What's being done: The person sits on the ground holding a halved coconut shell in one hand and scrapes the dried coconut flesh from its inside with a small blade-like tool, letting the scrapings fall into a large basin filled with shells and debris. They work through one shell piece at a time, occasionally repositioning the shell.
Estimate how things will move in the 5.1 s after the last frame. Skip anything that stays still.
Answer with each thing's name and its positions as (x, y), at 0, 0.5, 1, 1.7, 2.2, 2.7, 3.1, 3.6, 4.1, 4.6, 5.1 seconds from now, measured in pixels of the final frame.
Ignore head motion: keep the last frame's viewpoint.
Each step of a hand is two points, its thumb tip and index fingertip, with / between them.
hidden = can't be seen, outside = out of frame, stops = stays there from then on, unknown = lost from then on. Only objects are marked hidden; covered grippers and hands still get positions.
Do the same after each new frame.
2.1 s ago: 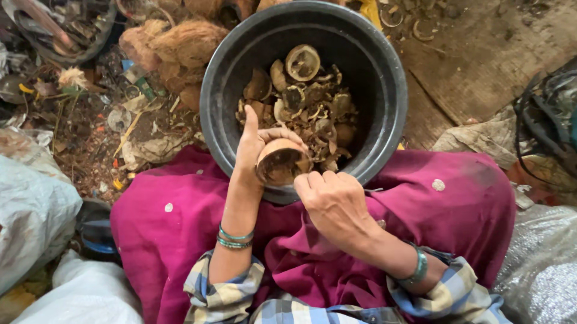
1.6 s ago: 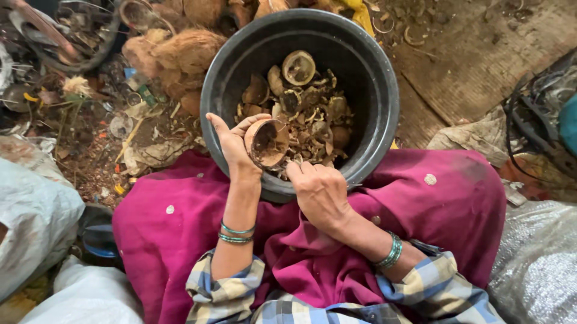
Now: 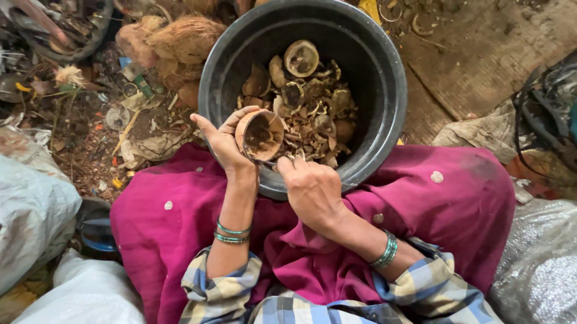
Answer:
halved brown coconut shell: (260, 135) (261, 131) (268, 147) (259, 131) (264, 140) (279, 154) (264, 137) (260, 143) (269, 151) (266, 139) (260, 129)
thin metal scraping tool: (271, 164) (291, 146) (292, 167) (275, 158) (293, 160) (285, 164) (278, 167) (284, 166) (277, 164) (270, 163) (272, 153)
left hand: (189, 115)/(253, 106) (202, 123)/(257, 109) (207, 104)/(271, 116) (194, 109)/(257, 103) (197, 103)/(262, 103) (237, 97)/(295, 129) (198, 102)/(261, 99) (198, 105)/(258, 102) (220, 101)/(279, 115) (207, 103)/(268, 104) (201, 107)/(260, 100)
right hand: (292, 173)/(289, 172) (299, 150)/(309, 157) (306, 183)/(302, 180) (289, 164)/(287, 163) (314, 166)/(307, 163) (297, 182)/(299, 177) (292, 168)/(292, 168) (306, 172)/(298, 171) (295, 185)/(295, 178) (276, 172)/(283, 170) (285, 157)/(284, 157)

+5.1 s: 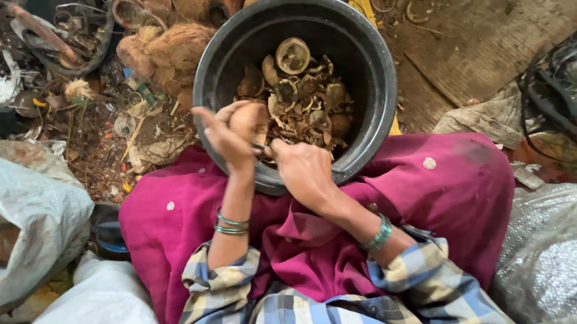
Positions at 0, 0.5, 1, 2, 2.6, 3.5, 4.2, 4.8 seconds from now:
halved brown coconut shell: (250, 125) (243, 125) (252, 143) (259, 142) (251, 134) (261, 145) (255, 133) (251, 133)
thin metal scraping tool: (264, 148) (279, 140) (276, 152) (270, 166) (278, 153) (270, 170) (263, 155) (280, 145)
left hand: (189, 106)/(249, 97) (200, 99)/(241, 89) (206, 101)/(249, 109) (217, 102)/(265, 114) (203, 101)/(251, 101) (219, 103)/(265, 118) (203, 103)/(256, 105) (201, 104)/(251, 98)
right hand: (277, 151)/(276, 152) (286, 146)/(295, 147) (282, 159)/(296, 160) (285, 171)/(284, 172) (293, 157)/(297, 156) (285, 172)/(287, 171) (270, 162)/(278, 165) (298, 152)/(296, 151)

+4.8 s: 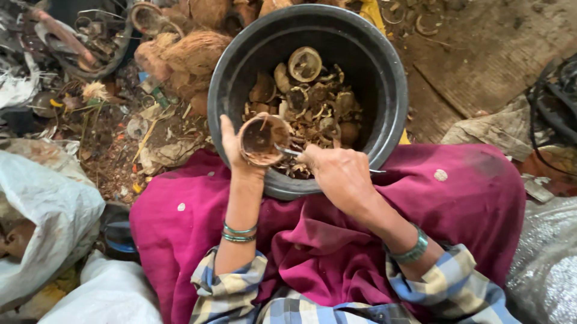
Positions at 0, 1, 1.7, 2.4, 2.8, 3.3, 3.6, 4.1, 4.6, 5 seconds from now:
halved brown coconut shell: (264, 140) (261, 136) (262, 140) (271, 147) (261, 134) (254, 139) (260, 142) (267, 155) (254, 144) (267, 142)
thin metal scraping tool: (293, 153) (272, 157) (296, 149) (281, 155) (273, 159) (288, 156) (280, 170) (276, 181) (262, 168) (284, 148)
left hand: (217, 111)/(266, 107) (205, 114)/(258, 109) (215, 112)/(263, 101) (221, 110)/(276, 121) (202, 113)/(257, 108) (213, 112)/(248, 106) (218, 111)/(256, 112) (219, 122)/(265, 126) (212, 124)/(248, 120) (227, 125)/(263, 120)
right hand: (310, 160)/(309, 160) (288, 162)/(288, 166) (312, 156)/(309, 156) (292, 180)/(294, 178) (290, 165)/(289, 165) (298, 161)/(309, 163) (288, 180)/(293, 178) (291, 187)/(292, 184) (271, 173)/(280, 174) (289, 159)/(293, 162)

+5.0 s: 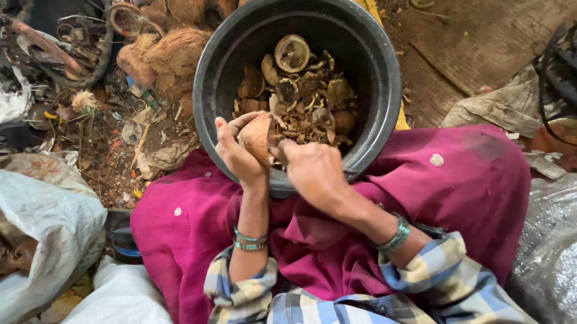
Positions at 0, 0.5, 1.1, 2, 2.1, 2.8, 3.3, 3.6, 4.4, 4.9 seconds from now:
halved brown coconut shell: (257, 139) (247, 139) (249, 149) (246, 151) (246, 150) (248, 157) (249, 158) (249, 151) (244, 157) (261, 153)
thin metal scraping tool: (275, 144) (277, 146) (278, 154) (268, 177) (268, 174) (272, 176) (266, 178) (270, 174) (268, 182) (273, 180)
left hand: (214, 126)/(252, 117) (202, 121)/(240, 108) (211, 122)/(237, 121) (198, 130)/(245, 122) (199, 130)/(245, 122) (200, 127)/(241, 128) (196, 135)/(249, 131) (202, 129)/(252, 124) (203, 121)/(242, 127) (222, 112)/(270, 133)
right hand: (281, 155)/(286, 157) (290, 153)/(296, 152) (303, 160)/(294, 152) (277, 182)/(292, 184) (276, 179)/(295, 181) (282, 180)/(301, 181) (276, 183)/(293, 184) (281, 178)/(295, 181) (283, 185)/(294, 187) (287, 186)/(290, 182)

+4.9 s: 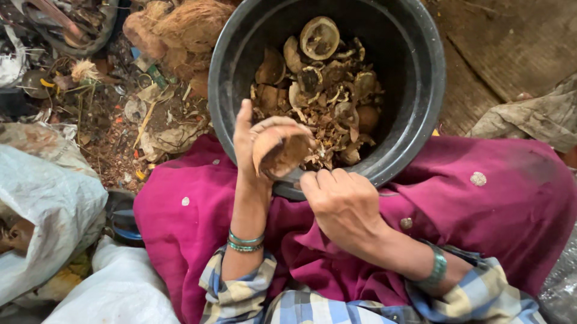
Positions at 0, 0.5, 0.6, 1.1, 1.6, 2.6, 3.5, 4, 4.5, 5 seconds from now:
halved brown coconut shell: (282, 151) (266, 136) (265, 135) (271, 148) (278, 145) (283, 150) (268, 133) (266, 136) (270, 142) (269, 145)
thin metal scraping tool: (296, 184) (289, 168) (287, 166) (301, 177) (303, 174) (309, 168) (287, 161) (296, 157) (287, 167) (306, 152)
left hand: (243, 103)/(294, 131) (211, 110)/(267, 105) (206, 111)/(263, 104) (226, 103)/(278, 114) (229, 102)/(288, 119) (237, 101)/(293, 122) (206, 105)/(267, 96) (217, 103)/(265, 101) (217, 107)/(266, 111) (217, 105)/(267, 112)
right hand: (311, 192)/(314, 188) (305, 176)/(308, 176) (299, 175)/(310, 177) (316, 180)/(320, 179) (307, 185)/(309, 184) (327, 180)/(327, 180) (297, 166)/(306, 168) (304, 166)/(310, 166) (299, 170)/(311, 170) (312, 159)/(317, 158)

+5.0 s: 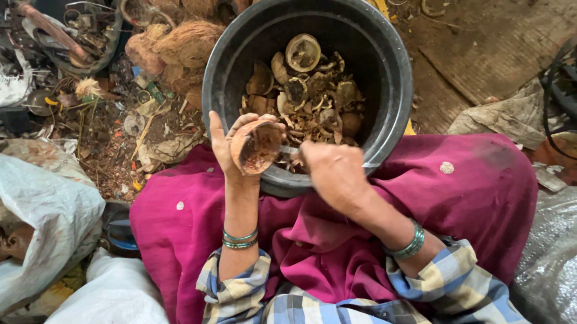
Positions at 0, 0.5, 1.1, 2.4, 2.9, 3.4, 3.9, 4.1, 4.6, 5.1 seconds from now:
halved brown coconut shell: (257, 147) (262, 137) (263, 144) (265, 136) (257, 137) (271, 147) (263, 150) (272, 146) stops
thin metal scraping tool: (290, 150) (280, 145) (291, 153) (281, 165) (285, 158) (283, 165) (280, 166) (285, 164) (282, 168) (282, 171)
left hand: (208, 112)/(254, 115) (223, 116)/(256, 103) (215, 113)/(257, 113) (217, 102)/(263, 103) (214, 109)/(260, 99) (217, 107)/(262, 115) (222, 109)/(268, 120) (230, 108)/(276, 115) stops
right hand: (296, 156)/(301, 156) (283, 155)/(285, 136) (314, 163)/(304, 150) (301, 177)/(298, 169) (297, 164)/(304, 161) (292, 172)/(300, 170) (291, 171)/(296, 166) (294, 169)/(304, 168) (291, 174)/(303, 172) (294, 176)/(306, 177)

